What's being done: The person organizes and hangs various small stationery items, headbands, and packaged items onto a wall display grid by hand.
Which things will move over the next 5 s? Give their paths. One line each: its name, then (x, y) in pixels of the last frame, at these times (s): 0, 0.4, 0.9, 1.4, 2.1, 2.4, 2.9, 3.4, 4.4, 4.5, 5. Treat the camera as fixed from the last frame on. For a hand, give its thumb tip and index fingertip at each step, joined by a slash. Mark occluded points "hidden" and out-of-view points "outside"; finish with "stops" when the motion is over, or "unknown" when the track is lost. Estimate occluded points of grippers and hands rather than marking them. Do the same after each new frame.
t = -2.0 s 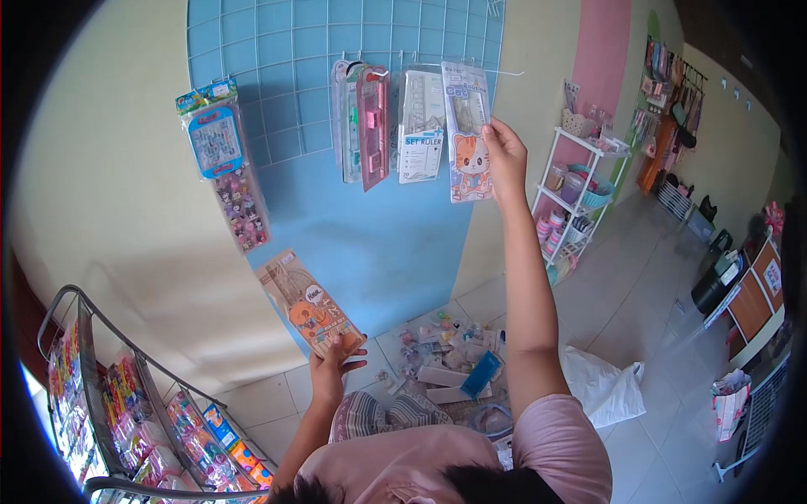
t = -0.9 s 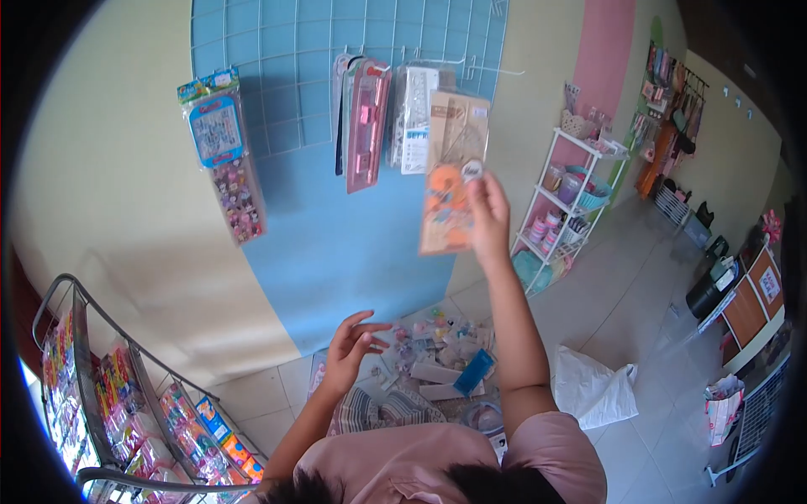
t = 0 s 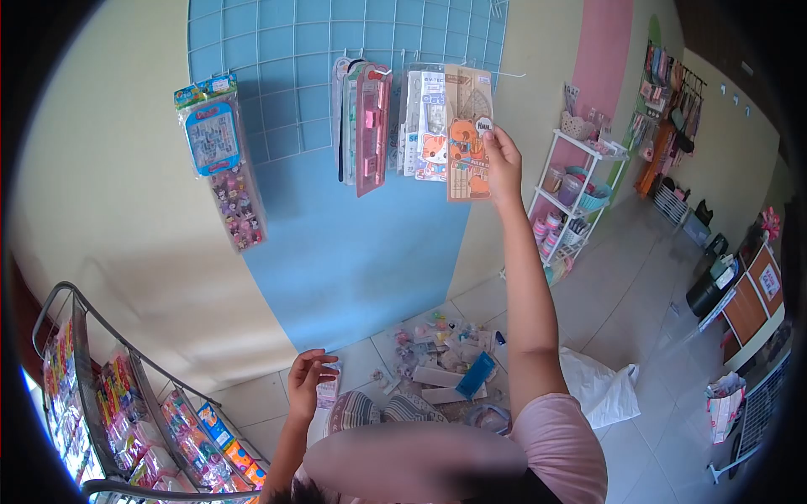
brown and orange ruler set pack: (469, 134) (467, 137) (445, 128) (440, 147) (432, 173) stops
pink stationery pack: (328, 388) (328, 388) (328, 388) (328, 388) (332, 373) (340, 368) (341, 367) (343, 366) (332, 377) stops
left hand: (317, 362)/(322, 353) (326, 362)/(330, 353) (327, 365)/(331, 356) (310, 401)/(309, 398) (326, 390)/(324, 381) (336, 390)/(340, 382) (334, 392)/(338, 385) (339, 392)/(342, 385) (336, 389)/(310, 378) (333, 389)/(309, 377) (330, 379)/(315, 356)
right hand: (487, 132)/(481, 123) (482, 135)/(475, 126) (466, 163)/(466, 157) (477, 403)/(472, 403) (451, 436)/(453, 438) (447, 398)/(449, 382) (444, 384)/(442, 367) (440, 383)/(441, 374) (443, 425)/(457, 415) (445, 427)/(458, 424) (495, 432)/(507, 464)

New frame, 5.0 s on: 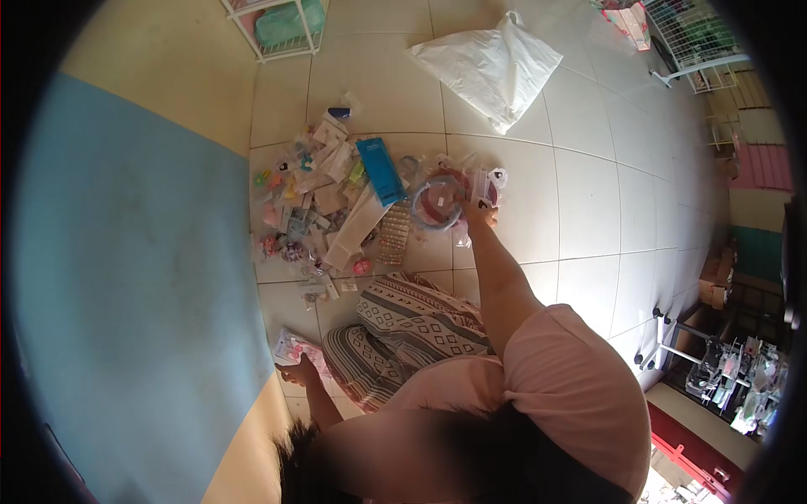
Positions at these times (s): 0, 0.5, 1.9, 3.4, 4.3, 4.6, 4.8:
pink stationery pack: (300, 354) (304, 351) hidden (291, 432) hidden hidden hidden
dark red headband in bag: (448, 193) (448, 193) (458, 168) hidden hidden hidden hidden
blue-grey headband in bag: (438, 202) (449, 205) (403, 331) (320, 325) (246, 301) (248, 369) (268, 393)
red headband in bag: hidden hidden (409, 333) hidden (258, 344) (260, 410) (278, 428)
left hand: (302, 354)/(272, 365) (312, 350)/(282, 349) (367, 334)/(350, 322) (273, 353)/(257, 340) (182, 408)/(156, 376) (206, 462)/(167, 416) (230, 472)/(187, 432)
right hand: (456, 200)/(498, 211) (465, 208)/(474, 213) (478, 169)/(481, 173) unknown

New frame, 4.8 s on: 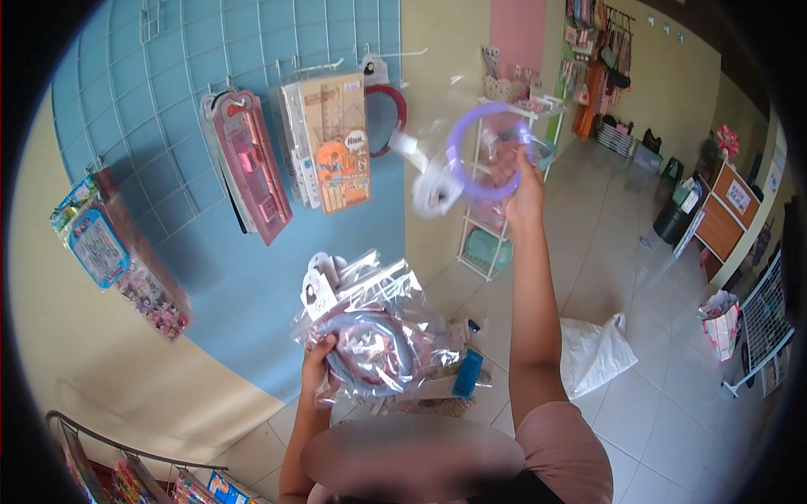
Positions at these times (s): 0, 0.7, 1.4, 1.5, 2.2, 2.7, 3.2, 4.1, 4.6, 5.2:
purple headband in bag: (489, 151) (491, 97) (500, 86) (502, 83) (455, 86) (400, 117) stops
blue-grey headband in bag: (368, 353) (346, 354) (347, 363) (346, 364) (351, 366) (352, 352) (368, 349) (411, 286) (456, 161) (414, 139)
red headband in bag: (372, 354) (352, 356) (353, 365) (352, 366) (356, 367) (357, 352) (375, 354) (415, 311) (417, 288) (381, 306)
light pink headband in bag: hidden hidden hidden hidden hidden hidden hidden hidden (421, 279) (384, 293)
left hand: (333, 338)/(335, 315) (313, 345)/(317, 327) (314, 357)/(315, 337) (313, 359)/(314, 339) (315, 359)/(320, 341) (312, 345)/(313, 330) (328, 333)/(329, 313) (384, 280)/(384, 274) (374, 258)/(373, 255) (341, 267)/(344, 261)
right hand: (526, 146)/(512, 144) (493, 111)/(482, 117) (498, 101)/(509, 112) (501, 99)/(513, 109) (451, 100)/(462, 106) (420, 187)/(416, 200) (419, 114)/(429, 96) (398, 234)/(418, 232) (459, 76)/(464, 87) (412, 68)/(418, 74)

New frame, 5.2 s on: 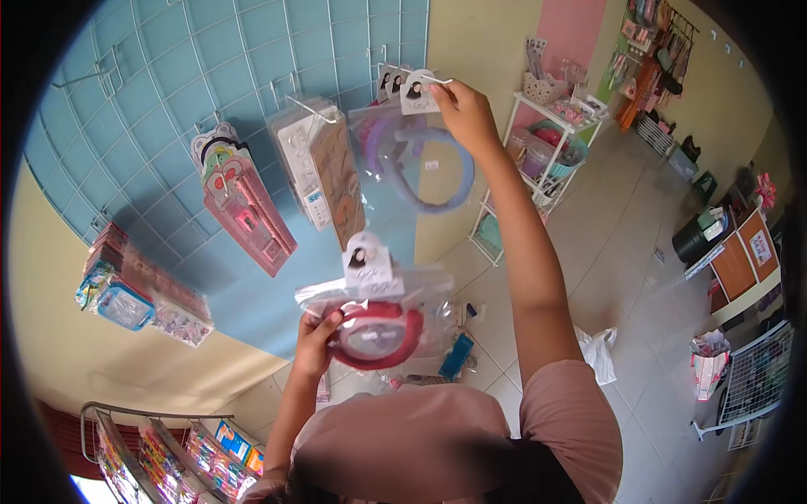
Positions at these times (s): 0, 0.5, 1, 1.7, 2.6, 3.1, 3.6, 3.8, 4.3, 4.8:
blue-grey headband in bag: (426, 170) (407, 142) (407, 142) hidden hidden hidden hidden hidden hidden hidden
red headband in bag: (375, 334) (415, 289) (442, 196) (415, 168) (408, 157) hidden hidden hidden hidden hidden
light pink headband in bag: (375, 338) (412, 296) (396, 280) (346, 287) (430, 186) (414, 170) hidden hidden hidden hidden
left hand: (339, 313)/(343, 303) (392, 274)/(380, 262) (342, 258)/(353, 256) (299, 293)/(306, 287) (372, 252)/(376, 233) (326, 344)/(323, 336) (331, 421)/(325, 419) (332, 401)/(324, 396) (354, 401)/(349, 391) (325, 385)/(303, 377)
right hand: (433, 90)/(441, 94) (412, 224)/(430, 212) (472, 97)/(473, 102) (439, 91)/(443, 89) (463, 85)/(469, 99) (442, 91)/(446, 87) (451, 333)/(457, 325) (444, 377)/(446, 374) (444, 407)/(446, 402) (427, 382)/(432, 389)

